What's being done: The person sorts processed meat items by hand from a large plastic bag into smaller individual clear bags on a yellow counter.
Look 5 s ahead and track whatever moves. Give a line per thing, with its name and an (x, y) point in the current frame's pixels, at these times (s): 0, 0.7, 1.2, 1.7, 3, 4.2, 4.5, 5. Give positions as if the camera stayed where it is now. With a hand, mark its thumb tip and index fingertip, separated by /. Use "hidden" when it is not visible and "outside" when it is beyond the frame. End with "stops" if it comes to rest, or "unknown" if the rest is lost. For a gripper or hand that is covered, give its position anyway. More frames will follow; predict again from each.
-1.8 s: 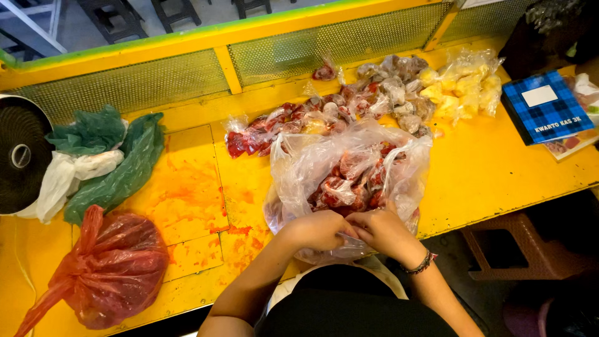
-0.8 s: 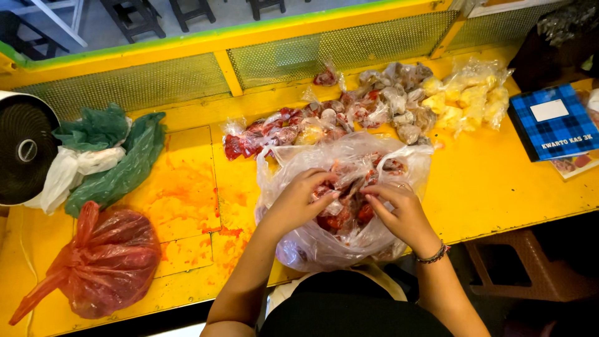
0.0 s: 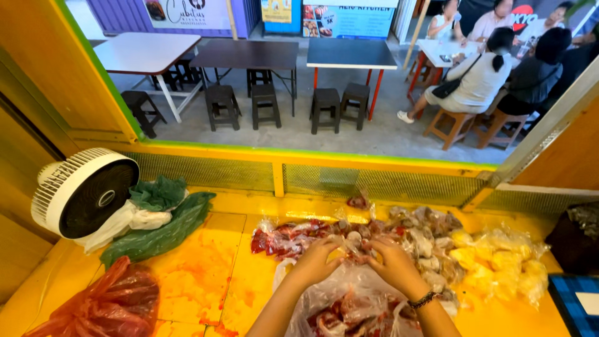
large translucent plastic bag of meat: (348, 307) (344, 278) (345, 281) (346, 283) (341, 299) outside stops
small clear packet of dark red meat: hidden (367, 238) (367, 241) (367, 243) (371, 236) (383, 271) (379, 284) (374, 295)
left hand: (342, 261)/(339, 243) (345, 265)/(346, 256) (348, 270)/(349, 257) (344, 276)/(348, 262) (344, 284)/(346, 269) (348, 298)/(347, 282) stops
right hand: (367, 258)/(366, 244) (367, 248)/(363, 231) (367, 254)/(364, 237) (363, 251)/(364, 244) (370, 244)/(371, 228) (377, 281)/(382, 259) (375, 293)/(381, 270) (373, 304)/(376, 282)

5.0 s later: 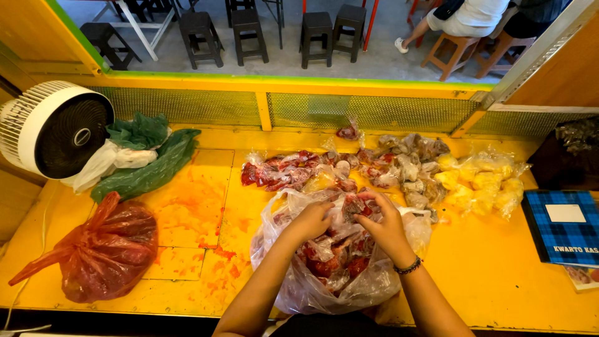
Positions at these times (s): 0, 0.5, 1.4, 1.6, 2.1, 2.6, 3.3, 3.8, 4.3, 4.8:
large translucent plastic bag of meat: (335, 252) (335, 253) (336, 253) (336, 253) (336, 253) (337, 253) (338, 251) (336, 247) (332, 224) (332, 220)
small clear packet of dark red meat: (358, 208) (348, 220) (342, 227) (341, 227) (340, 229) (338, 232) (341, 231) hidden hidden hidden
right hand: (356, 216)/(360, 196) (348, 230)/(346, 211) (341, 238)/(338, 217) (341, 239)/(337, 218) (340, 241)/(337, 221) (337, 245)/(335, 225) (334, 233)/(337, 217) (357, 190)/(355, 181) (364, 190)/(363, 178) (366, 194)/(367, 184)

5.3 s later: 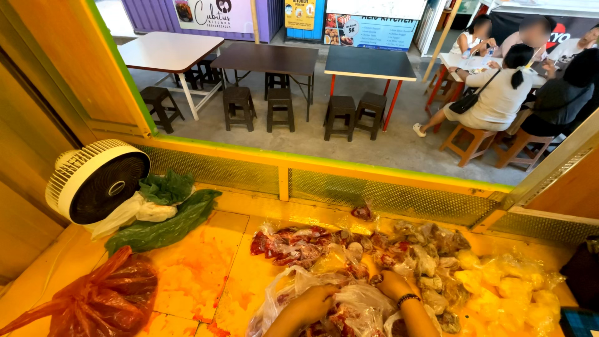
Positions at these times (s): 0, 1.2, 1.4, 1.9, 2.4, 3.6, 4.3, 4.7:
large translucent plastic bag of meat: (337, 312) (337, 318) (337, 320) (333, 324) (334, 327) outside stops
small clear packet of red and white meat: (380, 276) (382, 274) (382, 273) (382, 269) (384, 281) (361, 323) (360, 330) (360, 332)
right hand: (371, 279)/(378, 281) (384, 278)/(387, 266) (384, 275)/(390, 265) (382, 273)/(389, 261) (387, 285)/(393, 271) (368, 322)/(371, 315) (366, 330)/(369, 318) (367, 332)/(370, 322)

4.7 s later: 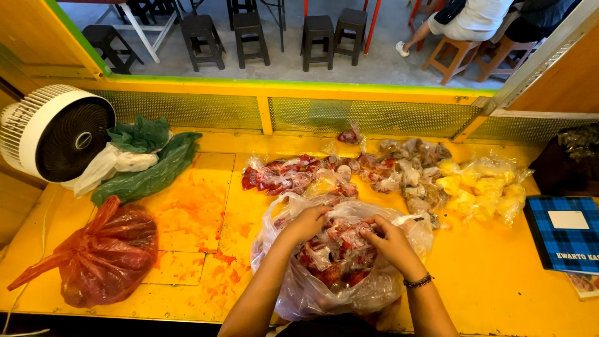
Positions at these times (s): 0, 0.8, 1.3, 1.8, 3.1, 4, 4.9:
large translucent plastic bag of meat: (335, 256) (336, 256) (337, 255) (337, 255) (334, 241) (329, 229) (333, 230)
right hand: (363, 233)/(364, 225) (364, 239)/(361, 228) (365, 241)/(363, 232) (366, 242)/(365, 232) (363, 187)/(367, 181) (343, 192)/(345, 175) (335, 193)/(344, 180)

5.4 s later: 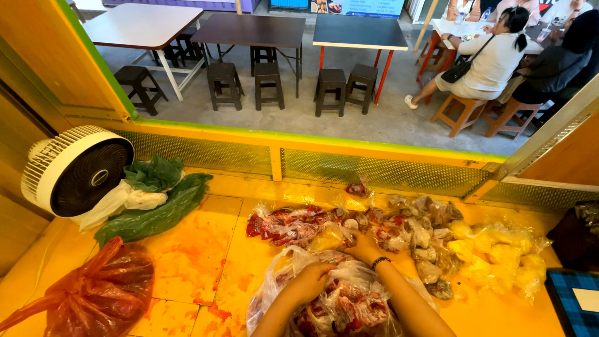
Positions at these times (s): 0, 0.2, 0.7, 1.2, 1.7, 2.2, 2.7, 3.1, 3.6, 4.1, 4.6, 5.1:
large translucent plastic bag of meat: (337, 298) (337, 299) (337, 300) (336, 304) (337, 316) (335, 330) stops
small clear packet of red meat: (350, 240) (351, 240) (355, 237) (359, 236) (366, 237) (370, 242) (373, 250) (369, 269) (367, 282) (357, 298) (354, 300) (349, 302)
left hand: (329, 276)/(335, 268) (330, 276)/(336, 267) (331, 275)/(337, 266) (330, 275)/(336, 266) (329, 278)/(336, 269) (328, 282)/(336, 272) (328, 283)/(335, 274) (326, 283)/(334, 274) (326, 283)/(335, 274) (327, 283)/(324, 286) (327, 282)/(329, 280) (324, 280)/(327, 281)
right hand: (340, 251)/(350, 230) (340, 252)/(354, 229) (339, 248)/(356, 227) (353, 243)/(358, 235) (358, 242)/(363, 239) (364, 245)/(370, 240) (365, 256)/(371, 250) (360, 275)/(368, 266) (360, 288)/(363, 280) (355, 306)/(352, 291) (350, 306)/(349, 291) (348, 304)/(349, 289)

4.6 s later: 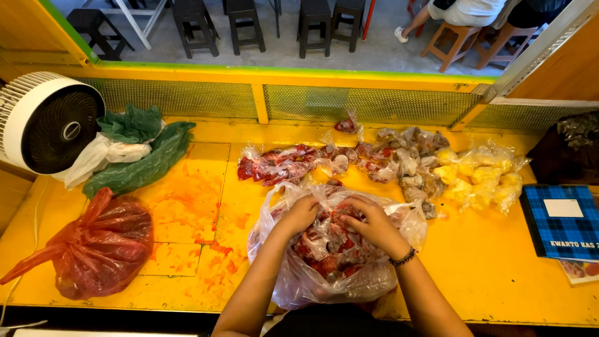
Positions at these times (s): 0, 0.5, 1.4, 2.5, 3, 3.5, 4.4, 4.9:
left hand: (320, 207)/(322, 206) (318, 206)/(320, 207) (318, 205)/(319, 206) (323, 186)/(327, 186) (334, 186)/(341, 180) (336, 188)/(340, 183) (337, 194)/(341, 186) (338, 198)/(343, 190)
right hand: (342, 219)/(341, 207) (340, 218)/(341, 207) (343, 215)/(342, 207) (344, 217)/(344, 205) (337, 217)/(333, 204) (347, 221)/(343, 193) (334, 250)/(327, 221) (331, 230)/(328, 215)

